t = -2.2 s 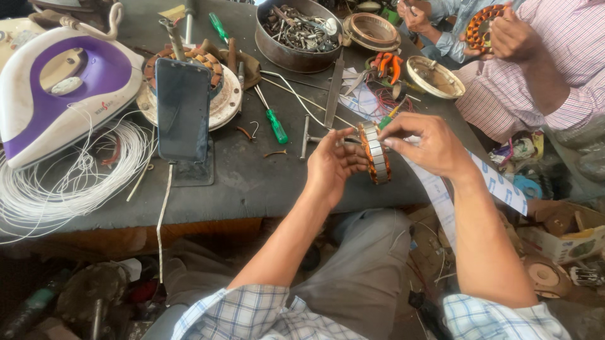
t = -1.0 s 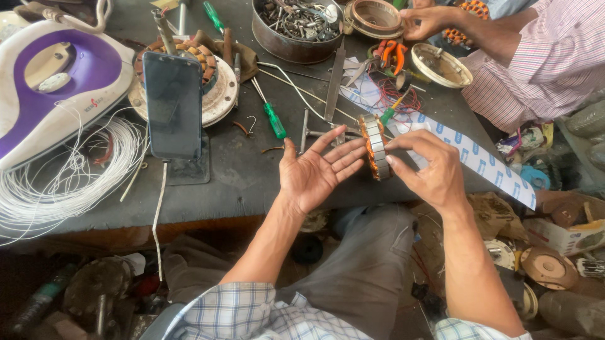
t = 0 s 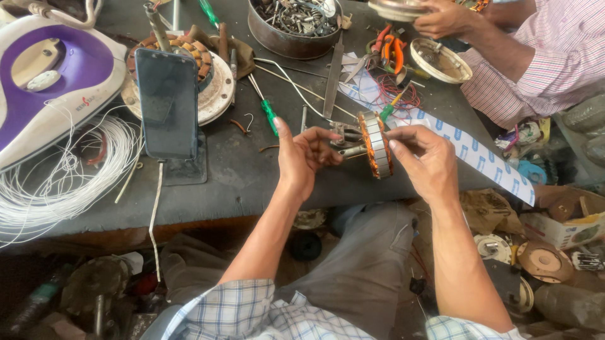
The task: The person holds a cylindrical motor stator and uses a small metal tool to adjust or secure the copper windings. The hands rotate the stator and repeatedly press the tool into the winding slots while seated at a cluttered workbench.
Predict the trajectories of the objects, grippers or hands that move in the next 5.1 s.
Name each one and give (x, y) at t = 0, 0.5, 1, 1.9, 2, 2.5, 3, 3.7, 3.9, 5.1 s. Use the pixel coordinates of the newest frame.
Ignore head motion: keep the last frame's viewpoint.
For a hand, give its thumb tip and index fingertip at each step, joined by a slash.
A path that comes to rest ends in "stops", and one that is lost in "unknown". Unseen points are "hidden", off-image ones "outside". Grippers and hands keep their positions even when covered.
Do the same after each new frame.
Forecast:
left hand: (272, 123)/(335, 141) (288, 122)/(323, 142) (255, 116)/(311, 132) (361, 144)/(343, 115) (362, 140)/(341, 108) (305, 114)/(353, 118) (284, 105)/(329, 114) (318, 116)/(341, 108) (312, 114)/(346, 114) (327, 128)/(342, 114)
right hand: (393, 145)/(391, 134) (380, 146)/(379, 135) (336, 140)/(338, 140) (390, 119)/(382, 113) (395, 123)/(387, 117) (396, 148)/(394, 137) (367, 142)/(363, 126) (349, 115)/(342, 113) (354, 121)/(347, 118) (381, 133)/(377, 122)

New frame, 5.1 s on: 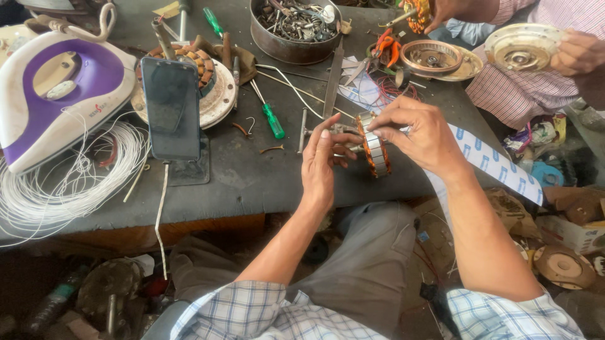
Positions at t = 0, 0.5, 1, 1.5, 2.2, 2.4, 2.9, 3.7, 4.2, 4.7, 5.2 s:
left hand: (323, 130)/(339, 116) (304, 132)/(342, 126) (300, 138)/(348, 138) (285, 127)/(344, 133) (279, 116)/(333, 128) (267, 116)/(321, 123) (345, 145)/(331, 125) (362, 144)/(362, 135) stops
right hand: (376, 133)/(371, 123) (390, 147)/(391, 139) (389, 149)/(391, 140) (389, 151)/(388, 139) (350, 147)/(343, 143) (349, 156)/(344, 149) (342, 145)/(337, 138) stops

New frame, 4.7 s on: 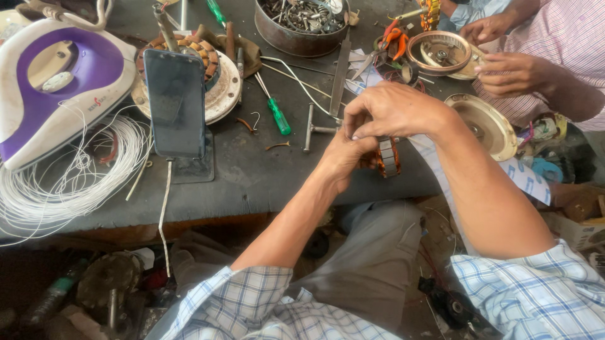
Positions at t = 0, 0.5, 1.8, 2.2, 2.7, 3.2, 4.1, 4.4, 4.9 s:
copper-wound motor stator: (387, 152) (388, 152) (382, 147) (380, 143) (380, 142) (381, 148) (380, 147) (378, 142) (381, 137)
left hand: (376, 143)/(375, 127) (373, 145)/(374, 129) (370, 142)/(338, 100) (361, 126)/(339, 94) (330, 124)/(362, 122) (307, 113)/(336, 109) (358, 133)/(343, 113) (361, 135)/(339, 109) (364, 132)/(350, 105)
right hand: (358, 140)/(351, 134) (356, 142)/(351, 136) (373, 126)/(373, 118) (396, 131)/(396, 121) (397, 142)/(396, 133) (368, 135)/(363, 124) (341, 117)/(332, 114) (368, 106)/(361, 105) (401, 135)/(394, 126)

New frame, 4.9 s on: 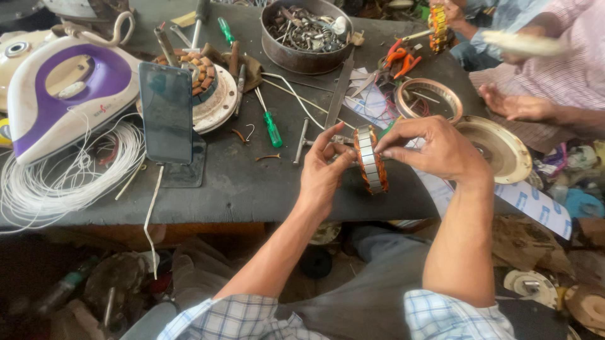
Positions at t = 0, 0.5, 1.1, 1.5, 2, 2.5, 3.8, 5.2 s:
copper-wound motor stator: (370, 160) (367, 156) (365, 167) (363, 172) (361, 171) (360, 168) stops
left hand: (353, 154)/(341, 126) (315, 143)/(334, 130) (303, 138)/(319, 128) (295, 147)/(300, 131) (329, 168)/(321, 138) (343, 165)/(318, 126) (320, 167)/(318, 116) (346, 158)/(325, 127)
right hand: (388, 158)/(382, 148) (383, 164)/(380, 147) (352, 163)/(349, 145) (320, 161)/(317, 155) (314, 154)/(312, 142) (343, 145)/(337, 138) (373, 162)/(366, 148) (335, 139)/(329, 133)

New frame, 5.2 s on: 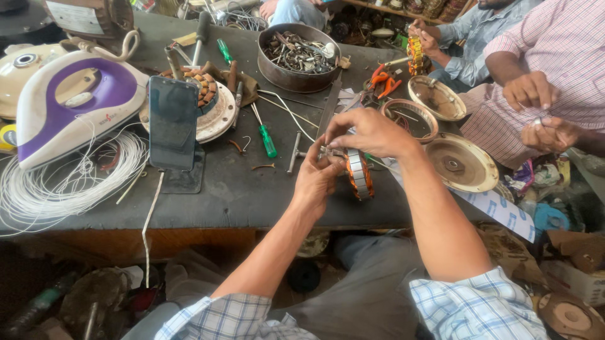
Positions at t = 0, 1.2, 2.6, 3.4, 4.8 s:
left hand: (343, 163)/(325, 136) (329, 150)/(337, 133) (337, 156)/(323, 139) (309, 144)/(334, 139) (302, 158)/(340, 152)
right hand: (334, 145)/(329, 140) (372, 170)/(372, 162) (336, 152)/(329, 145) (352, 142)/(354, 136) (370, 157)/(368, 146)

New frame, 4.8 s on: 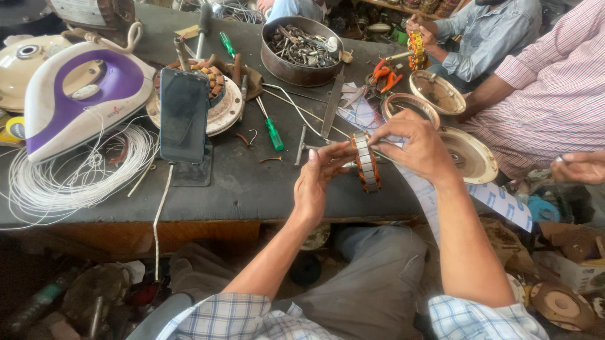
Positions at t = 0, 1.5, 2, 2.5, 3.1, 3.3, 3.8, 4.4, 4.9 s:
left hand: (311, 150)/(346, 145) (303, 149)/(349, 158) (309, 143)/(339, 157) (280, 140)/(320, 146) (306, 171)/(318, 143) (307, 169)/(319, 142) (317, 176)/(320, 143) (316, 173)/(328, 144) (291, 145)/(344, 139)
right hand: (376, 150)/(374, 139) (382, 166)/(382, 159) (386, 149)/(382, 141) (346, 165)/(340, 159) (343, 146)/(333, 141) (339, 142)/(329, 140) (355, 138)/(346, 132) (380, 148)/(373, 144) (388, 161)/(382, 157)

